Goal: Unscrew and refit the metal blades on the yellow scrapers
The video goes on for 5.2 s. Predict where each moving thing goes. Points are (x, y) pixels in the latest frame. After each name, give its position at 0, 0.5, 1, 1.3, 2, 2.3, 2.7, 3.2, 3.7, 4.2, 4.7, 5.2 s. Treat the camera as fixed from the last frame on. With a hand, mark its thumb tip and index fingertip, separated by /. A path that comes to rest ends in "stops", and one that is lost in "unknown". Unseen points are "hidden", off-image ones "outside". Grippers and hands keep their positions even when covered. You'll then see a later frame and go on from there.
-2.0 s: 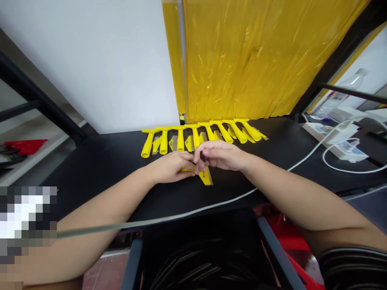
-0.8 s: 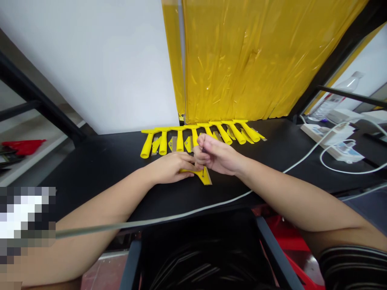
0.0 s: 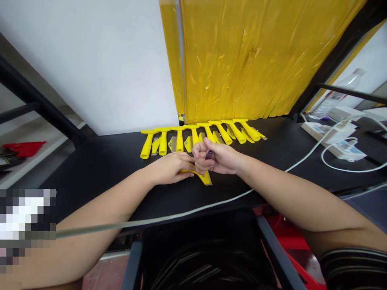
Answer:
yellow scraper handle: (190, 170) (190, 170) (190, 170) (190, 170) (191, 169) (191, 166) (190, 166) (191, 167) (189, 165) (189, 158) stops
small screwdriver: (209, 158) (205, 162) (205, 160) (205, 160) (217, 149) (215, 144) (213, 150) (221, 156) (229, 162) (225, 157) (220, 157) hidden
left hand: (193, 175)/(202, 175) (194, 175)/(203, 175) (193, 175)/(201, 175) (193, 176)/(201, 174) (193, 173)/(201, 165) (194, 171)/(200, 161) (194, 170)/(200, 161) (194, 172)/(200, 164) (193, 169)/(199, 161) (192, 163)/(196, 154) (194, 165)/(198, 159) (193, 162)/(194, 160)
right hand: (200, 139)/(200, 157) (205, 145)/(199, 150) (202, 149)/(199, 153) (203, 140)/(198, 156) (212, 124)/(210, 144) (204, 150)/(206, 149) (206, 161)/(204, 152) (207, 162)/(204, 155) (207, 165)/(205, 158) (202, 150)/(202, 146) (198, 157)/(201, 144) (197, 151)/(194, 146)

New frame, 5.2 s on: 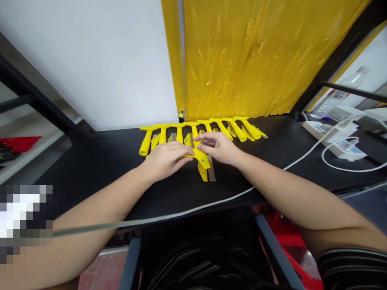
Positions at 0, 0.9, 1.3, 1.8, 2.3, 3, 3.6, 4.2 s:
yellow scraper handle: (189, 155) (189, 160) (188, 160) (179, 159) (182, 152) stops
left hand: (193, 160)/(193, 157) (192, 166)/(195, 163) (191, 167)/(194, 165) (182, 162)/(182, 161) (186, 156)/(185, 154) stops
right hand: (196, 148)/(194, 143) (200, 154)/(199, 155) (202, 151)/(201, 152) (201, 164)/(200, 162) (197, 158)/(197, 150) (196, 154)/(197, 152) (199, 156)/(198, 158) (203, 157)/(202, 158)

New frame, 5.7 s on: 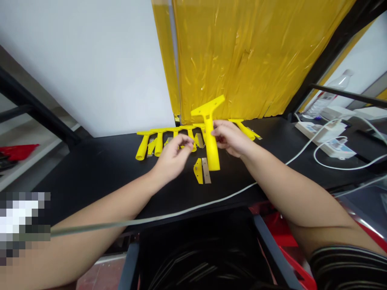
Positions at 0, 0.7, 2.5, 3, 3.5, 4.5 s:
yellow scraper handle: (210, 133) (217, 125) (212, 129) stops
yellow clamp plate: (198, 171) hidden (132, 152) stops
metal scraper blade: (206, 171) hidden (137, 150) stops
left hand: (194, 145)/(194, 145) (196, 181)/(201, 167) (132, 134)/(139, 138) (127, 138)/(132, 138) (124, 165)/(126, 160) (119, 162)/(122, 160)
right hand: (211, 135)/(212, 132) (219, 130)/(219, 126) (214, 134)/(213, 131) stops

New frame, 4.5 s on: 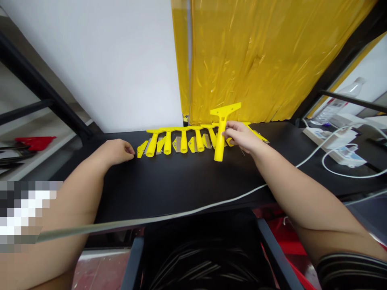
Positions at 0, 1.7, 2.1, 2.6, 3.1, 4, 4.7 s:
yellow scraper handle: (221, 130) (222, 131) (221, 130) (222, 131) (221, 131) (204, 146) (124, 143)
small screwdriver: (240, 148) (241, 148) (240, 147) (240, 148) (240, 148) hidden (242, 140)
right hand: (223, 136)/(222, 132) (223, 136)/(223, 132) (223, 136)/(222, 132) (223, 136)/(221, 132) (223, 136)/(222, 132) (205, 152)/(203, 147) (225, 129)/(226, 124)

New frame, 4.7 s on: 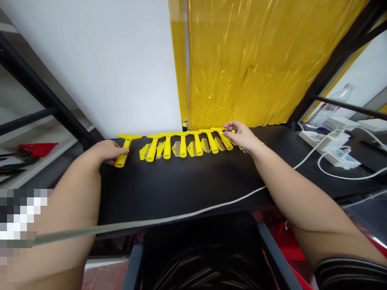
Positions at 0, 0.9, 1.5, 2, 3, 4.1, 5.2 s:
yellow scraper handle: (125, 149) (136, 149) stops
small screwdriver: (240, 144) (242, 143) (233, 169) stops
yellow scraper handle: (248, 136) (248, 136) (248, 136) (250, 138) (221, 125) (171, 170) (173, 171)
yellow clamp plate: (259, 141) (259, 141) (259, 141) hidden hidden (255, 137) (264, 154)
right hand: (223, 134)/(224, 128) (230, 133)/(230, 129) (223, 172)/(217, 169) (249, 137)/(251, 137) (228, 134)/(235, 129) (250, 136)/(249, 135) (260, 157)/(260, 160)

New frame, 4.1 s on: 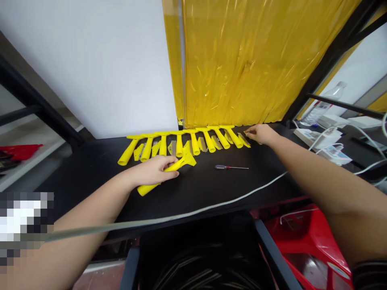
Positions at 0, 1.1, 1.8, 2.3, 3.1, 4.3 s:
yellow scraper handle: (166, 172) (169, 172) (177, 174) stops
yellow clamp plate: (252, 135) (261, 152) (231, 157) (209, 165) stops
metal scraper blade: (258, 141) (258, 141) (258, 141) (258, 141) (258, 141) (211, 167)
left hand: (180, 175)/(171, 173) (180, 176)/(180, 163) (182, 179)/(183, 173) stops
right hand: (247, 135)/(245, 133) (256, 156)/(256, 158) (230, 162)/(226, 162) (211, 168)/(206, 168) (249, 169)/(245, 169) (218, 169)/(213, 165)

